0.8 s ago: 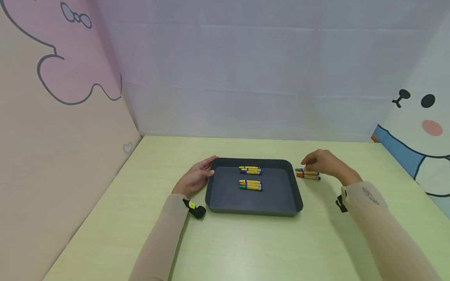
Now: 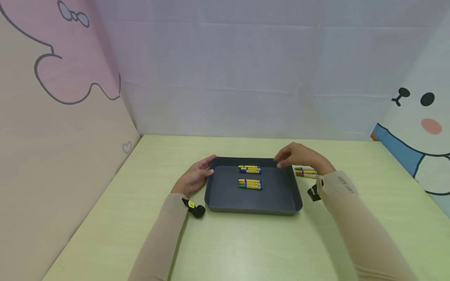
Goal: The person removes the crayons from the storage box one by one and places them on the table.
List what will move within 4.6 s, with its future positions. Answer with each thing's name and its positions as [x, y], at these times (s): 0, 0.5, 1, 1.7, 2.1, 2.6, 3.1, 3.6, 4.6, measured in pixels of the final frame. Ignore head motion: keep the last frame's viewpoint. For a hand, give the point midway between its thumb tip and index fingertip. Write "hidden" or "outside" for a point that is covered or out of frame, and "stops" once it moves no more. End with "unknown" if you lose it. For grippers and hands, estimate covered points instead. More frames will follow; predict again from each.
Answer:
yellow crayon: [249, 180] [249, 180] [249, 180] [249, 180] [249, 180] [249, 180] [249, 180] [249, 180] [257, 172]
right hand: [275, 163] [261, 171] [255, 176] [254, 180] [254, 181] [254, 181] [254, 181] [254, 181] [262, 173]

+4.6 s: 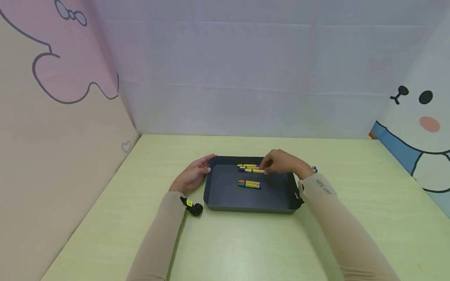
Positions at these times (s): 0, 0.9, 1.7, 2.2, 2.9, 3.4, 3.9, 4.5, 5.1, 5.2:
yellow crayon: [256, 171] [270, 168] [290, 168] [297, 168] [306, 174] [306, 178] stops
right hand: [261, 171] [274, 169] [294, 170] [301, 171] [312, 174] [311, 178] [312, 178] [312, 177] [306, 170] [305, 169]

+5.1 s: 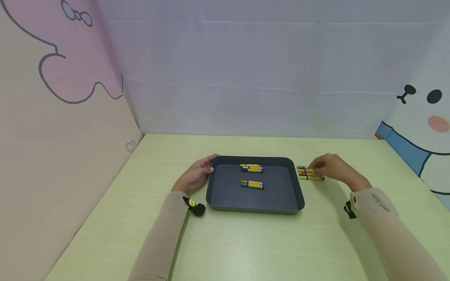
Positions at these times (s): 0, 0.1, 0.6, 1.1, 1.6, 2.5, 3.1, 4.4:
right hand: [310, 171] [308, 170] [298, 165] [281, 165] [266, 171] [256, 180] [255, 182] [256, 184]

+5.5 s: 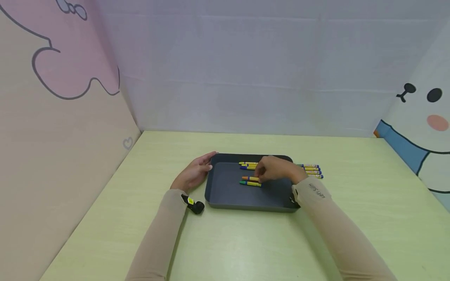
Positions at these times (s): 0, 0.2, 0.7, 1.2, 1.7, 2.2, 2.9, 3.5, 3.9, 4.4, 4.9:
orange crayon: [252, 179] [253, 177] [257, 173] [268, 168] [280, 168] [292, 169] [306, 171] [309, 176] [310, 179] stops
right hand: [256, 180] [256, 179] [261, 174] [273, 170] [284, 170] [297, 171] [310, 172] [313, 177] [315, 180] stops

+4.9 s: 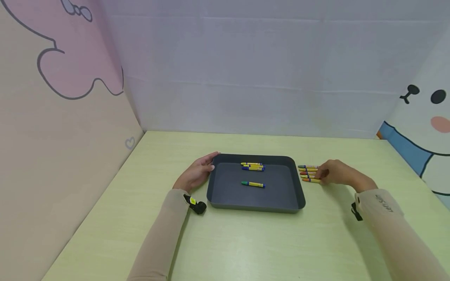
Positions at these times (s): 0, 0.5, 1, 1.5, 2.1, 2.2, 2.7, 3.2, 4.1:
right hand: [317, 182] [315, 177] [305, 170] [294, 166] [276, 168] [274, 168] [264, 170] [259, 178] [255, 184]

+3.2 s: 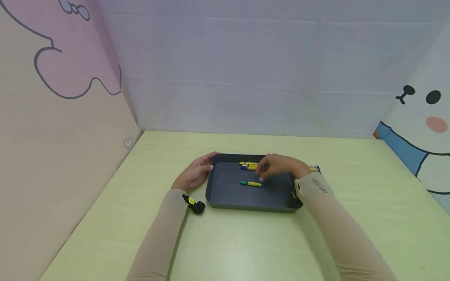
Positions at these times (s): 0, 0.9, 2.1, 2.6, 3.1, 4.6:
green crayon: [252, 183] [250, 183] [251, 183] [253, 181] [266, 173] [308, 174]
right hand: [257, 178] [253, 184] [252, 184] [254, 183] [266, 175] [310, 175]

